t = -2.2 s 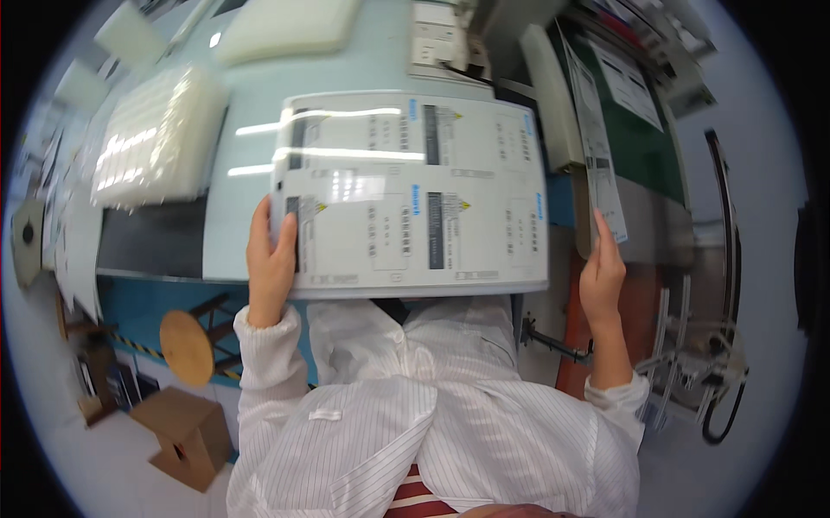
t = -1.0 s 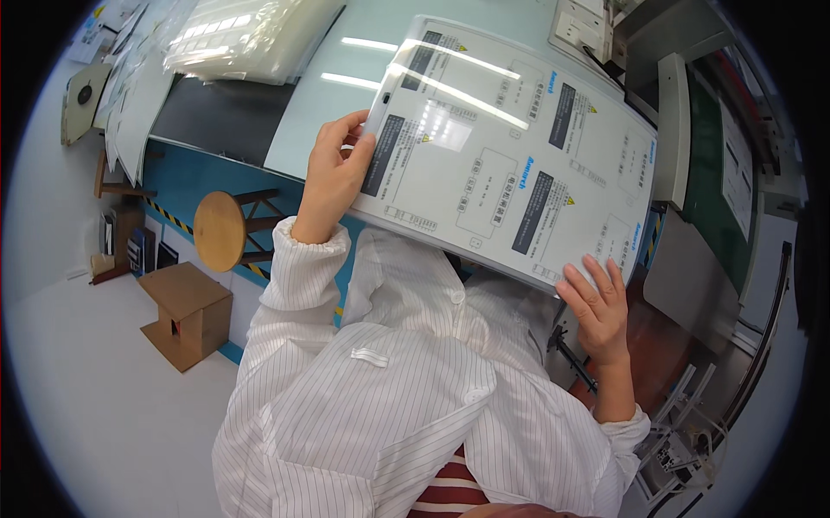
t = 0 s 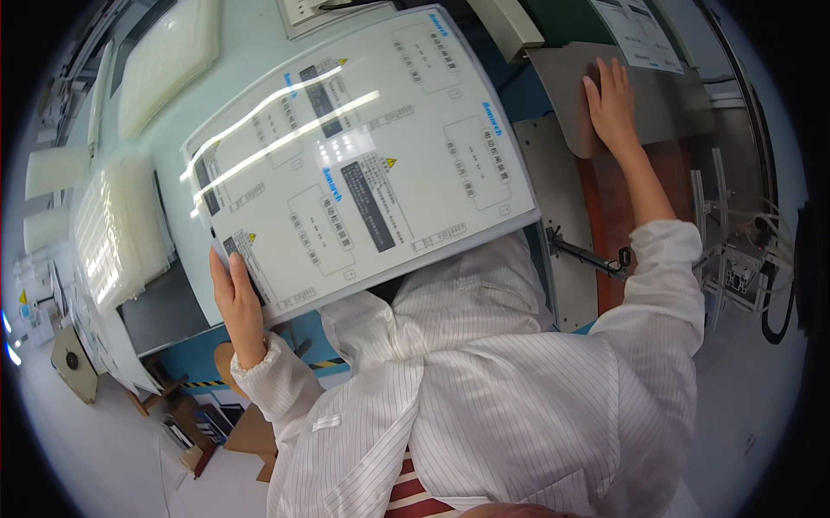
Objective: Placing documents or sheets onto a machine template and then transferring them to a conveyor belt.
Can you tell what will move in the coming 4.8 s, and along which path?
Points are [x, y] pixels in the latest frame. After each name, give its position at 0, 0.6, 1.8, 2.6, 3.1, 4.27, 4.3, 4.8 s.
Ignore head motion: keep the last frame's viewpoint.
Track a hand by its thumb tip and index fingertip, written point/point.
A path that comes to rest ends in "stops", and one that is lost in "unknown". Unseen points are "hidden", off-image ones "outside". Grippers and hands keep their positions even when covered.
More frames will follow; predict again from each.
printed label sheet: [638, 23] [638, 28] [616, 61] [304, 191] [323, 169] [344, 149] stops
left hand: [235, 254]/[228, 235] [222, 259]/[220, 245] [235, 250]/[225, 235] [206, 248]/[210, 239] [218, 224]/[215, 221] [235, 218]/[205, 212] stops
right hand: [590, 79]/[601, 57] [608, 45]/[624, 37] [613, 127]/[598, 87] [487, 235]/[454, 230] [482, 232]/[447, 227] unknown

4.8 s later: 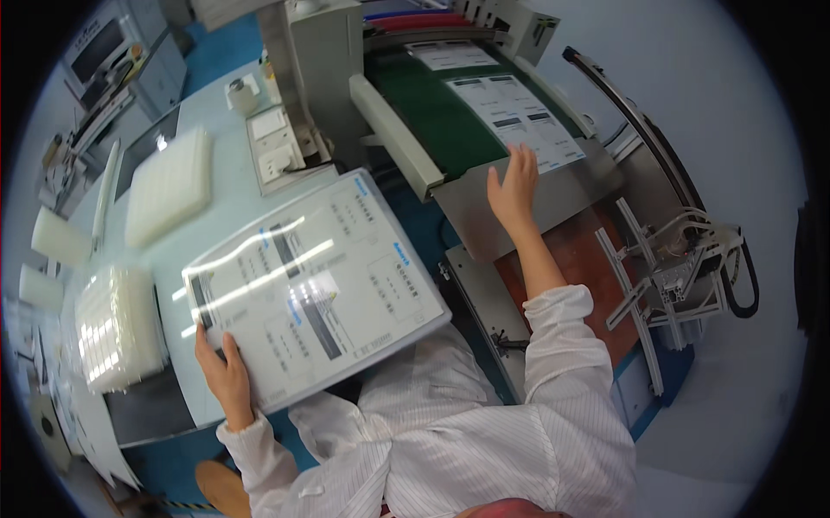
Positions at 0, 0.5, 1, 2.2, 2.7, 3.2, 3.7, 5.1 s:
printed label sheet: [516, 119] [516, 119] [516, 119] [516, 119] [516, 119] [516, 119] [530, 142] [405, 179]
right hand: [497, 167]/[514, 144] [517, 167]/[529, 150] [516, 162]/[527, 147] [526, 159]/[533, 150] [528, 159]/[532, 150] [527, 162]/[530, 154] [514, 164]/[526, 154] [465, 266]/[441, 241]

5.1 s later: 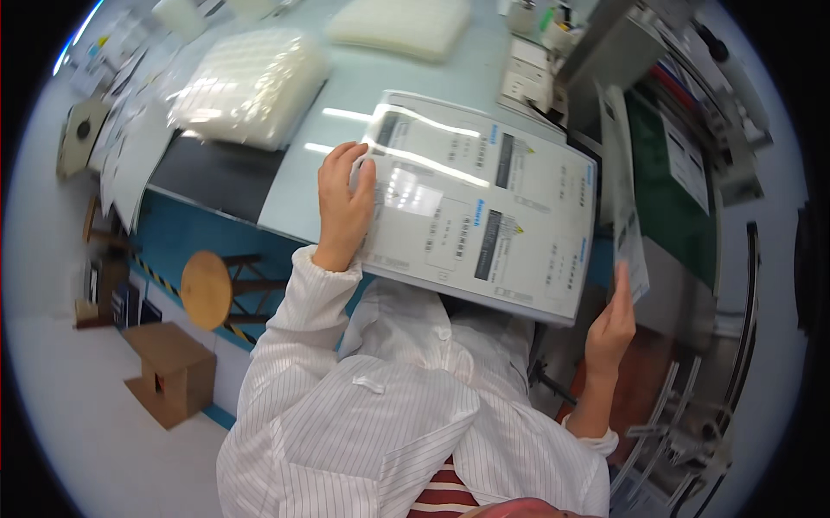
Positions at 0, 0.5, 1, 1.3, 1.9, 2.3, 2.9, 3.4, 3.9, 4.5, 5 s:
printed label sheet: [625, 201] [461, 201] [465, 204] [482, 199] [482, 203] [482, 203] [482, 203] [482, 203] [482, 203] hidden hidden
printed label sheet: [686, 162] [686, 162] [686, 162] [686, 162] [686, 162] [686, 162] [681, 266] [662, 289] [651, 208] [475, 201] [477, 200]
left hand: [370, 167]/[357, 144] [347, 209]/[346, 190] [348, 220]/[345, 203] [342, 218]/[340, 205] [363, 193]/[355, 179] [357, 193]/[343, 174] unknown
right hand: [615, 298]/[620, 266] [530, 302]/[513, 280] [512, 308]/[526, 266] [509, 309]/[523, 267] [539, 299]/[553, 260] [642, 265]/[661, 260] [665, 263]/[679, 266] [609, 313]/[647, 299] [633, 297]/[635, 264] [532, 302]/[511, 280] [596, 227]/[603, 217]

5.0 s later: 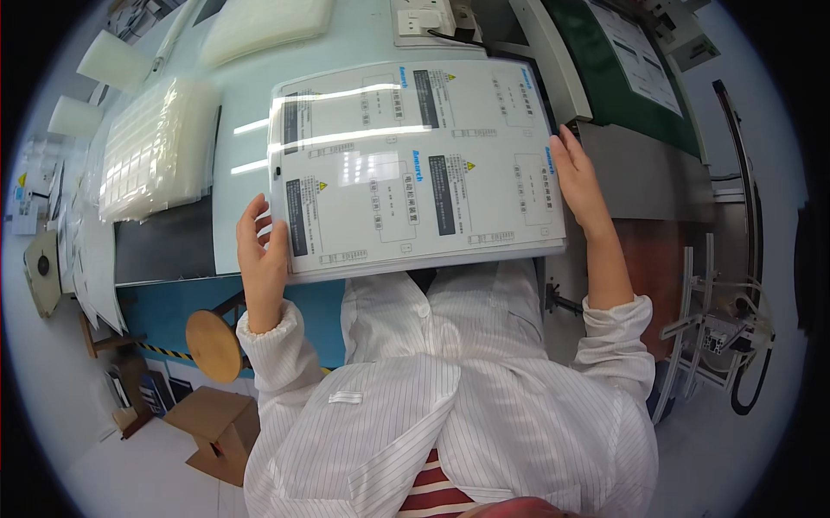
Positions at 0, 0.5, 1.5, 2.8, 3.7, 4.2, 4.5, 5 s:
printed label sheet: [635, 54] [635, 54] [635, 54] [671, 157] [398, 168] [408, 168] [410, 166] [418, 164]
left hand: [281, 221]/[266, 196] [291, 211]/[283, 189] [290, 216]/[277, 201] [285, 200]/[268, 192] [279, 213]/[282, 222] [283, 217]/[279, 231] [285, 218]/[278, 225] [276, 207]/[276, 194]
right hand: [554, 140]/[559, 125] [527, 149]/[551, 129] [419, 75]/[430, 65] [663, 208]/[662, 201] [547, 243]/[520, 231] [532, 247]/[517, 228] [522, 254]/[515, 228] [589, 201]/[586, 172]

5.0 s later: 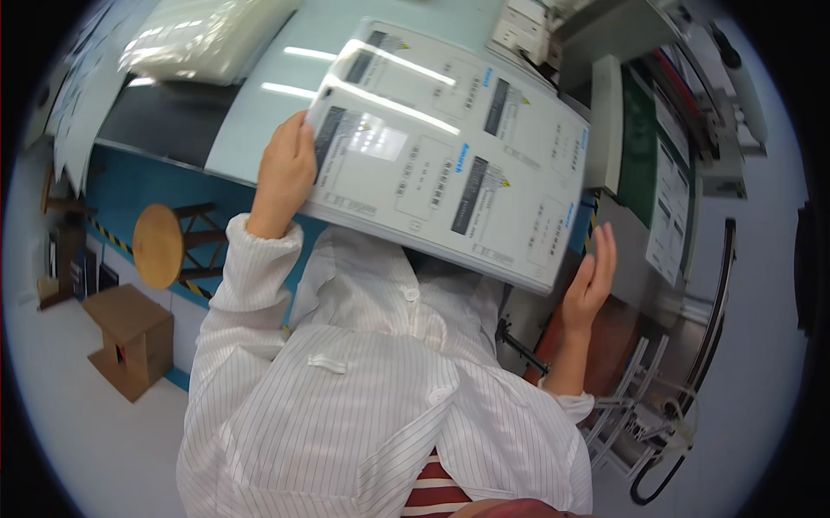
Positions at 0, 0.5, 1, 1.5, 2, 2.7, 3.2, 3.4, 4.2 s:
printed label sheet: [669, 210] [670, 237] [656, 255] [640, 257] [477, 148] [445, 146] [454, 146] [439, 152] [401, 151]
printed label sheet: [672, 127] [672, 127] [672, 127] [672, 127] [672, 127] [672, 127] [672, 127] [672, 127] [664, 224]
left hand: [302, 126]/[306, 114] [283, 128]/[284, 120] [289, 125]/[291, 119] [298, 125]/[301, 116] [288, 116]/[308, 128] [307, 141]/[307, 126] [308, 138]/[310, 121] [298, 135]/[302, 120] [287, 127]/[291, 130]
right hand: [591, 256]/[598, 231] [636, 247]/[652, 250] [629, 251]/[646, 257] [610, 286]/[624, 264] [525, 263]/[507, 237] [492, 261]/[470, 243] [490, 270]/[487, 239] [576, 231]/[584, 204] [644, 232]/[657, 235]

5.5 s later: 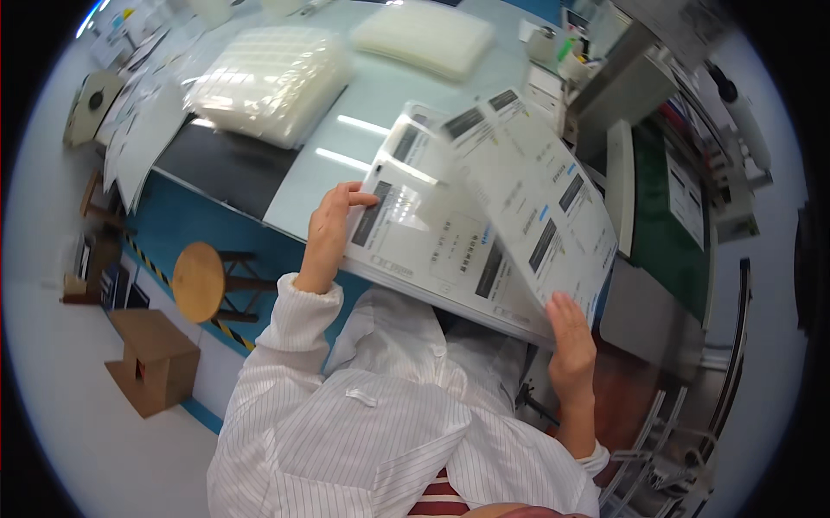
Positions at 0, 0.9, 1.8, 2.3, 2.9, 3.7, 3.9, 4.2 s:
printed label sheet: [534, 201] [473, 222] [463, 223] [463, 223] [463, 223] [463, 223] [463, 223] hidden
printed label sheet: [685, 201] [685, 201] [685, 201] [685, 201] [678, 300] [655, 266] [550, 207] [470, 220]
left hand: [341, 189]/[368, 199] [346, 236]/[334, 246] [366, 197]/[364, 182] [353, 193]/[348, 181] [348, 192]/[340, 183] [362, 202]/[354, 178] [353, 189]/[362, 184] [361, 208]/[362, 207]
right hand: [568, 328]/[556, 301] [527, 331]/[531, 304] [553, 334]/[559, 300] [647, 294]/[663, 295] [654, 292]/[668, 298] [632, 323]/[637, 302] [577, 320]/[570, 291] [531, 323]/[518, 301]

